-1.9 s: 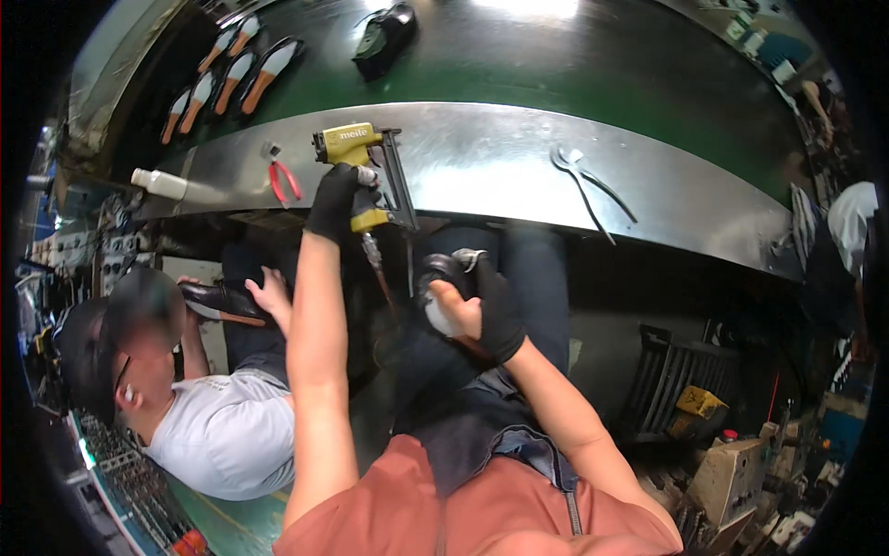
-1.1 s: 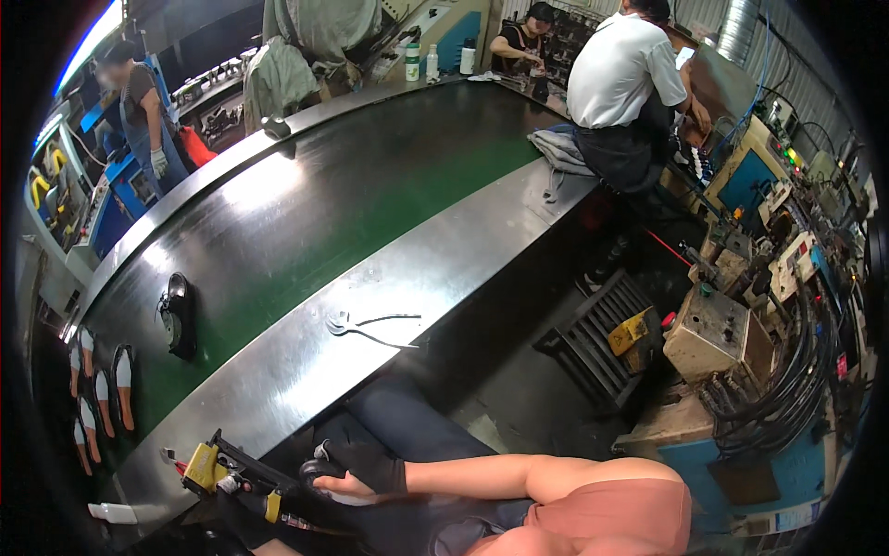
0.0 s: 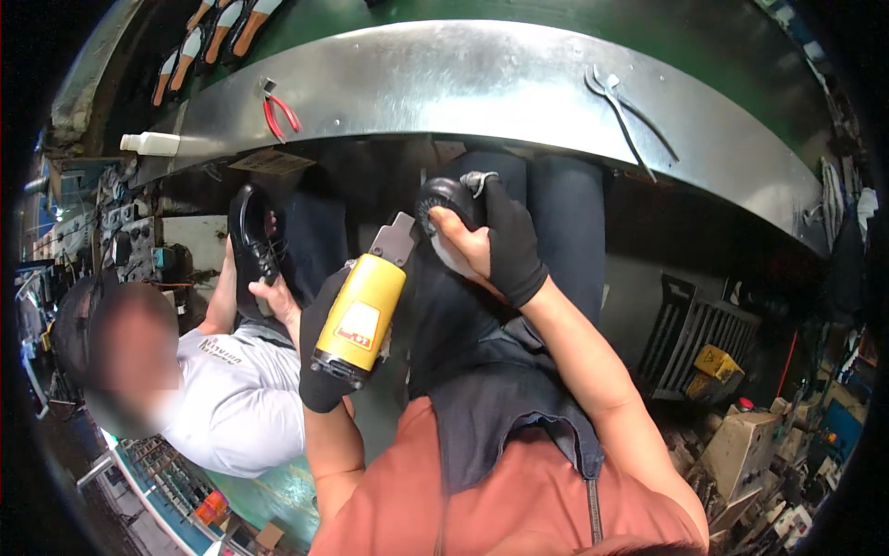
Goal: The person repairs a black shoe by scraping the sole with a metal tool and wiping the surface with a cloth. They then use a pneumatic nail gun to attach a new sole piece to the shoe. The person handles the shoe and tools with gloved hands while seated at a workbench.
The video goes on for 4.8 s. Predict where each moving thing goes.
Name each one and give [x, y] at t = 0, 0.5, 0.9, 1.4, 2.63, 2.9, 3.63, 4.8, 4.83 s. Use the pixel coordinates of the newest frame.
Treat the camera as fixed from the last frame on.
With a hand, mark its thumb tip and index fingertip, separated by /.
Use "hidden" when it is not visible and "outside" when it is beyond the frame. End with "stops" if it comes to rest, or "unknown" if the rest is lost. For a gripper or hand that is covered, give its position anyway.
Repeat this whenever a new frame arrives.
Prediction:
yellow pneumatic nail gun: [364, 306] [288, 272] [362, 302] [373, 275] [390, 286] [395, 282] [379, 287] [373, 275] [373, 275]
black leather lace-up shoe: [454, 228] [461, 221] [457, 209] [451, 209] [441, 223] [449, 220] [449, 223] [446, 212] [445, 212]
left hand: [274, 286]/[341, 264] [314, 299]/[303, 266] [367, 311]/[348, 271] [383, 303]/[362, 255] [407, 329]/[397, 277] [408, 333]/[394, 280] [392, 339]/[382, 293] [387, 326]/[377, 287] [388, 326]/[378, 286]

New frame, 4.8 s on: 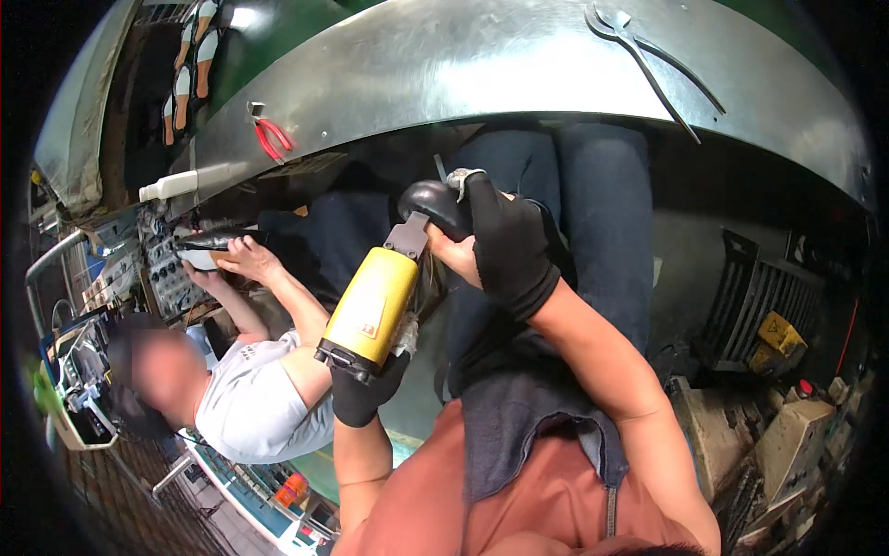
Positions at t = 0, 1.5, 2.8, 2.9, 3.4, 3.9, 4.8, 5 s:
yellow pneumatic nail gun: [372, 302] [304, 160] [343, 93] stops
black leather lace-up shoe: [442, 218] [487, 225] [496, 275] [494, 277] [494, 266] [488, 252] [483, 327] [494, 321]
left hand: [404, 343]/[386, 306] [322, 176]/[285, 155] [512, 290]/[508, 255] [511, 297]/[506, 260] [514, 300]/[499, 244] [477, 237]/[473, 200] [487, 367]/[470, 288] [504, 359]/[477, 281]
right hand: [429, 226]/[458, 183] [467, 209]/[491, 173] [494, 307]/[507, 230] [489, 312]/[502, 234] [496, 296]/[505, 210] [492, 263]/[503, 185] [484, 370]/[487, 302] [495, 361]/[499, 296]

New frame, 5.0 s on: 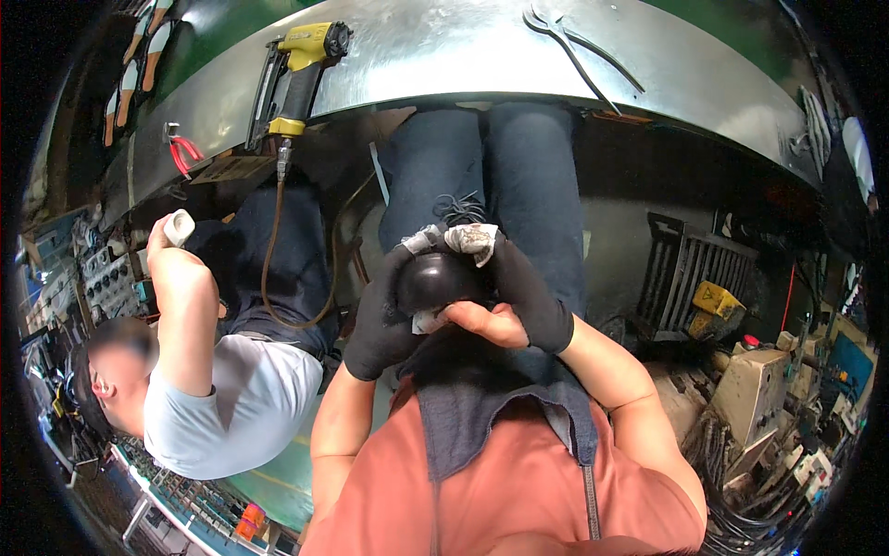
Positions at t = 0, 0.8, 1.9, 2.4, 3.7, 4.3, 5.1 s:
black leather lace-up shoe: [444, 274] [497, 270] [434, 218] [412, 188] [494, 210] [446, 231] [452, 226]
metal lasting pliers: [575, 47] [575, 47] [575, 47] [575, 47] [575, 47] [575, 47] [559, 158]
left hand: [457, 314]/[424, 239] [505, 295]/[494, 245] [430, 226]/[422, 202] [370, 178]/[388, 149] [412, 144]/[440, 112] [368, 194]/[416, 136] [485, 196]/[401, 132]
right hand: [451, 311]/[449, 244] [538, 306]/[523, 245] [443, 237]/[446, 160] [441, 254]/[468, 133] [534, 301]/[504, 244] [516, 235]/[546, 177] [591, 177]/[579, 206]

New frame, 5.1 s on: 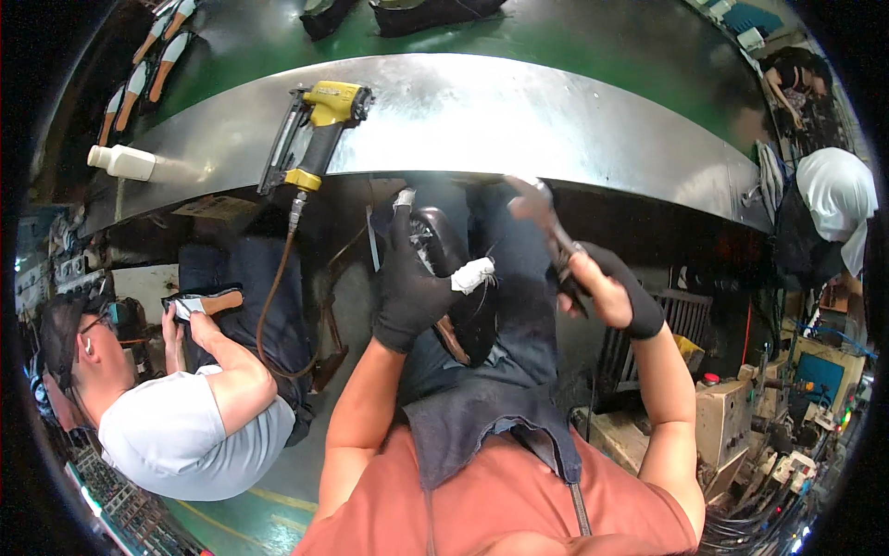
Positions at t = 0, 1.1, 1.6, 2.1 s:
black leather lace-up shoe: [456, 289] [478, 283] [481, 280] [486, 285]
metal lasting pliers: [553, 236] [539, 242] [533, 241] [531, 249]
left hand: [485, 265]/[416, 202] [515, 269]/[450, 205] [520, 268]/[454, 205] [519, 267]/[462, 210]
right hand: [575, 251]/[562, 274] [555, 280]/[562, 295] stops

